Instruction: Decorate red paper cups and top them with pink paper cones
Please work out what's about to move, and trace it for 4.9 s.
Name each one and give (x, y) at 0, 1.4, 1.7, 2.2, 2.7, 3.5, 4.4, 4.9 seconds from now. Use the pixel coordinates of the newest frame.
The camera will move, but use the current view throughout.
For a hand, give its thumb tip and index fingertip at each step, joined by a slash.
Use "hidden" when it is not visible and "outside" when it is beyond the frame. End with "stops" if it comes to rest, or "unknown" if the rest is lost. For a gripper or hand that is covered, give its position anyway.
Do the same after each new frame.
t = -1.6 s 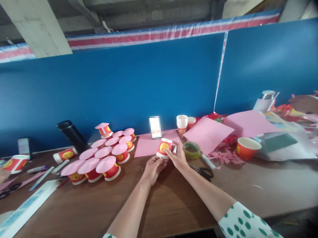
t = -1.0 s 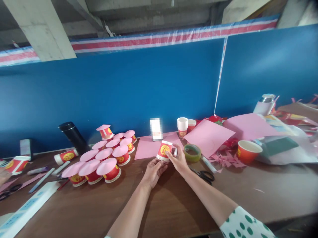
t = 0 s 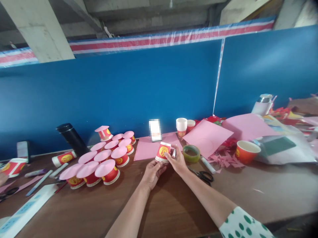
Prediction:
red paper cup with gold emblem: (163, 152) (157, 148) (158, 148) stops
left hand: (163, 162)/(164, 159) (161, 155)/(160, 157) (160, 157)/(161, 158) stops
right hand: (166, 153)/(170, 146) (172, 149)/(168, 149) (165, 155)/(163, 155) (166, 155)/(164, 158) (166, 155)/(164, 158) (166, 154)/(164, 157) stops

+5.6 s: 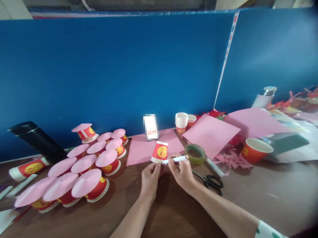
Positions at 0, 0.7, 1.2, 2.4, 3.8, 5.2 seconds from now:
right hand: (170, 158)/(168, 161) (172, 157)/(170, 159) (171, 157)/(170, 160) (173, 156)/(171, 159) (173, 156)/(171, 159) (175, 154)/(174, 158)

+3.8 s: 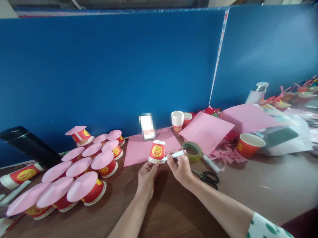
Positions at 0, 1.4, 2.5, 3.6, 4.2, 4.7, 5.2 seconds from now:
red paper cup with gold emblem: (157, 152) (157, 151) (147, 157) (140, 173) (128, 174) (141, 173) (145, 175)
white marker pen: (175, 155) (176, 154) (162, 161) hidden hidden hidden hidden
left hand: (159, 163)/(158, 160) (158, 162)/(156, 160) (148, 170)/(146, 168) (138, 193)/(137, 186) (127, 188)/(126, 187) (133, 193)/(130, 174) (143, 194)/(128, 175)
right hand: (169, 155)/(167, 158) (171, 153)/(170, 157) (164, 165)/(158, 156) (147, 181)/(152, 160) (137, 197)/(145, 166) (146, 188)/(156, 165) (145, 193)/(150, 174)

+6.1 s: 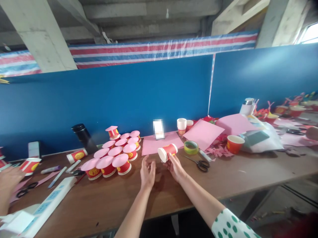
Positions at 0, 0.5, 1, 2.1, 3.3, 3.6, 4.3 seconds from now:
red paper cup with gold emblem: (168, 152) (155, 164) stops
left hand: (154, 162)/(148, 155) (144, 158)/(155, 155) (150, 162)/(155, 159) (150, 162)/(154, 161) (150, 163)/(152, 162) stops
right hand: (169, 153)/(167, 154) (159, 169)/(155, 159) stops

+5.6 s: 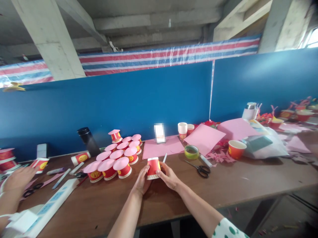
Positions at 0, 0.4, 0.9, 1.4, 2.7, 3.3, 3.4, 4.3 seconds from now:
red paper cup with gold emblem: (154, 168) (153, 168) (148, 164) (150, 166) (157, 155) stops
white marker pen: (165, 159) (165, 159) (165, 159) (165, 158) (171, 152) (168, 155) stops
left hand: (150, 166)/(152, 166) (149, 166)/(152, 166) (143, 163)/(145, 162) (145, 164)/(147, 162) (153, 152)/(156, 151) (154, 153)/(157, 153) stops
right hand: (158, 171)/(156, 163) (158, 171)/(156, 162) (168, 152)/(165, 152) (164, 164)/(163, 163) (171, 155)/(169, 155) (169, 157)/(168, 160) stops

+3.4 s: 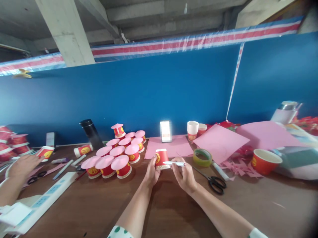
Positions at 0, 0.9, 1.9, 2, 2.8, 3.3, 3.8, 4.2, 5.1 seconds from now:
white marker pen: (174, 163) (175, 163) (180, 159) (181, 158) (185, 155) (185, 155) (185, 155) (185, 154) (180, 160)
right hand: (174, 164)/(172, 167) (174, 164)/(172, 166) (179, 159)/(176, 161) (179, 159)/(177, 161) (183, 156)/(181, 158) (182, 155)/(181, 159) (182, 155)/(181, 158) (183, 155)/(181, 158) (176, 161)/(176, 161)

